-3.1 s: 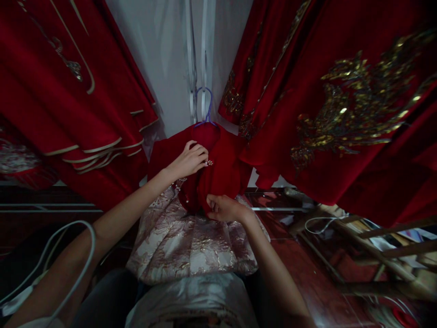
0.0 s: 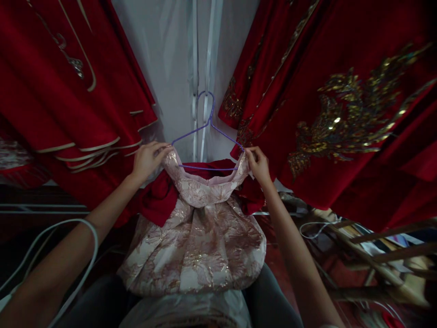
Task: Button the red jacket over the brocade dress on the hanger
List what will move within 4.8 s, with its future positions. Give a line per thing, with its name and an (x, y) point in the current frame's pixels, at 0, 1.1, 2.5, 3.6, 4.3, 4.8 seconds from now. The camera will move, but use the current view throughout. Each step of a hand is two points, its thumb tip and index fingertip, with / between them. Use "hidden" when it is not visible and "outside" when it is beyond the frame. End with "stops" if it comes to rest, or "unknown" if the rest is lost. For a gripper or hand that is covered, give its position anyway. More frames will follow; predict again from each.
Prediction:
pink brocade dress: (200, 230) (205, 235) (207, 236) (205, 237) (207, 231) (210, 233)
left hand: (170, 150)/(171, 146) (159, 170)/(160, 169) (206, 182)/(206, 181) (204, 182)/(205, 182) (218, 182)/(218, 182) (222, 183)/(222, 184)
right hand: (249, 151)/(245, 152) (268, 164)/(262, 160) (268, 176)/(265, 178) (271, 176)/(267, 175) (255, 153)/(252, 152) (247, 145)/(246, 147)

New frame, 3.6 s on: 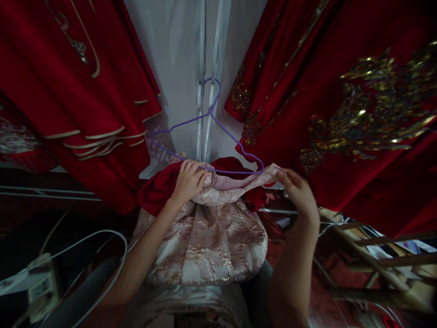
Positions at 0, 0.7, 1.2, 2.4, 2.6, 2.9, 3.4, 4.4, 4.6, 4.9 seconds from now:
red jacket with pearl buttons: (164, 186) (164, 186) (164, 186) (164, 186) (164, 186) (164, 186) (163, 190) (154, 193) (150, 200) (150, 191)
pink brocade dress: (206, 230) (208, 226) (210, 228) (201, 222) (201, 222) (202, 221) (203, 222) (201, 231) (201, 233) (201, 237)
left hand: (207, 175)/(208, 175) (222, 175)/(222, 176) (226, 177)/(226, 178) (147, 147)/(146, 149) (160, 133)/(159, 133) (183, 129)/(184, 129) (168, 175)/(164, 178) (156, 165)/(158, 169) (158, 173)/(161, 171) (152, 144)/(147, 147)
right hand: (278, 172)/(274, 171) (263, 147)/(260, 146) (255, 138)/(253, 140) (249, 136)/(248, 143) (248, 137)/(248, 144) (249, 137)/(247, 143) (248, 137)/(247, 144) stops

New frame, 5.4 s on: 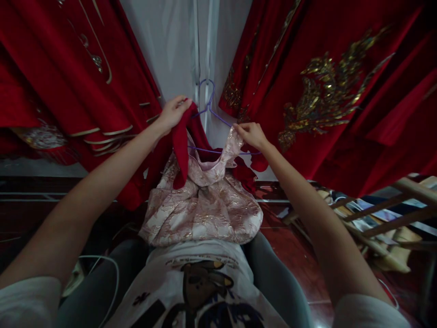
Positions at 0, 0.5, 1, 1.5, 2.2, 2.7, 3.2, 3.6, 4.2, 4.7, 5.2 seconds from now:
red jacket with pearl buttons: (186, 141) (189, 148) (191, 150) (195, 149) (198, 144) (201, 146) (199, 151) (197, 146) (209, 150) (212, 148) (207, 149)
left hand: (193, 101)/(190, 109) (192, 127)/(189, 128) (193, 131)/(191, 132) (190, 132)/(189, 131) (191, 136)/(191, 135) (190, 137)/(189, 135) (189, 136)/(189, 136) (200, 144)/(199, 145) (216, 150)/(209, 151) stops
right hand: (235, 125)/(243, 137) (220, 122)/(218, 140) (226, 125)/(225, 139) (225, 132)/(228, 139) (257, 119)/(253, 116) (249, 139)/(251, 136) (202, 146)/(204, 148) (219, 154)/(221, 157) (225, 157)/(232, 152) (221, 156)/(221, 152) (222, 151)/(221, 148)

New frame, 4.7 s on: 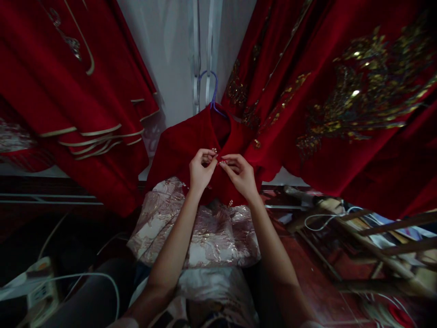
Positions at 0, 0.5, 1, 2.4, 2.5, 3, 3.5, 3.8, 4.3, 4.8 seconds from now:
left hand: (217, 158)/(214, 156) (216, 159)/(213, 157) (213, 159)/(212, 156) (213, 159)/(212, 152) (213, 158)/(212, 152) (212, 158)/(212, 153) (213, 160)/(214, 156) (215, 160)/(215, 156) (216, 161)/(217, 158) (208, 161)/(210, 157)
right hand: (223, 165)/(223, 158) (224, 158)/(224, 154) (222, 154)/(219, 152) (219, 154)/(216, 154) (217, 154)/(216, 151) (215, 157)/(217, 150) (215, 158)/(217, 152) (217, 160)/(219, 151) (217, 157)/(221, 152) (217, 173)/(227, 159)

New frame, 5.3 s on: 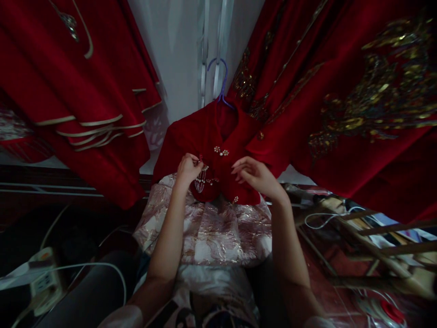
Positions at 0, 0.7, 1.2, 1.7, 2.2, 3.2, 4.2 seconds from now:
left hand: (201, 163)/(200, 161) (203, 165)/(202, 164) (192, 157)/(195, 162) (194, 156)/(194, 154) (204, 154)/(202, 158) (198, 165)/(196, 162) (208, 189)/(210, 180)
right hand: (244, 169)/(241, 164) (213, 178)/(217, 176) (231, 173)/(236, 170) (234, 171)/(239, 168) (207, 161)/(211, 160) (213, 169)/(212, 165) (224, 181)/(224, 177)

